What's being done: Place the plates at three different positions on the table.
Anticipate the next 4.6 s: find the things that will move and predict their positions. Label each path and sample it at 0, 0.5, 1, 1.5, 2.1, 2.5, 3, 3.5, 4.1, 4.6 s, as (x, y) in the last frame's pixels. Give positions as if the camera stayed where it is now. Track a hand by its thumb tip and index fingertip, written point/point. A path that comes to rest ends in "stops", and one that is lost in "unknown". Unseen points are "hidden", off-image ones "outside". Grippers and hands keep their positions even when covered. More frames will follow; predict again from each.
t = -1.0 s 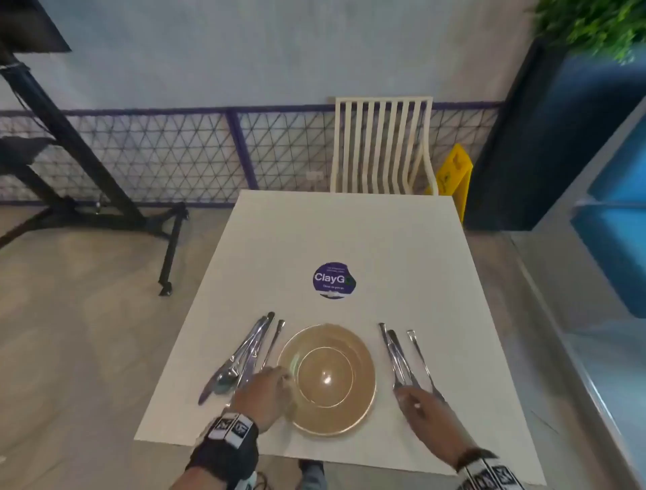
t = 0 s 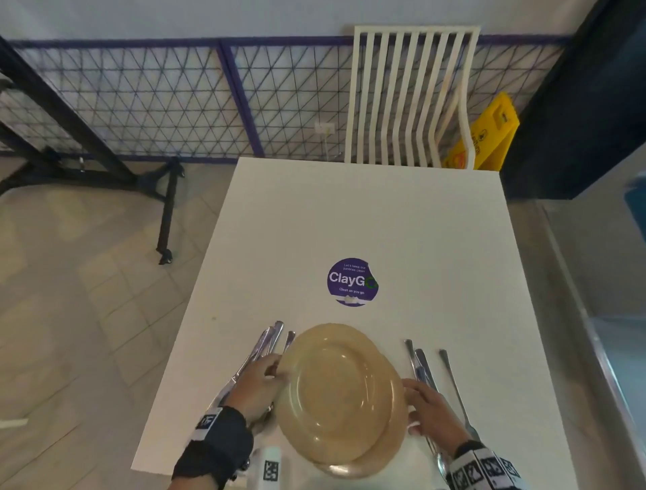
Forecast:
tan ceramic plate: (334, 392) (249, 272) (242, 268) stops
tan ceramic plate: (349, 409) (358, 403) (365, 396) (355, 383) (392, 362) (424, 316) (384, 204) (370, 194) stops
tan ceramic plate: hidden hidden hidden hidden hidden (437, 328) (474, 310) (480, 306) (483, 293) (485, 305)
left hand: (287, 376)/(295, 371) (211, 302)/(213, 292) (203, 291)/(205, 287) (249, 326)/(250, 324) (343, 349)/(345, 326) (372, 288)/(372, 278) (344, 215)/(354, 205) (342, 213)/(339, 216) (347, 260)/(350, 259) (330, 391)/(342, 386)
right hand: (406, 392)/(393, 393) (404, 393)/(395, 390) (409, 385)/(397, 380) (405, 373)/(392, 372) (453, 357)/(430, 354) (501, 325)/(470, 316) (522, 320)/(508, 314) (523, 323)/(513, 315) (523, 319)/(516, 308) (515, 333)/(513, 330)

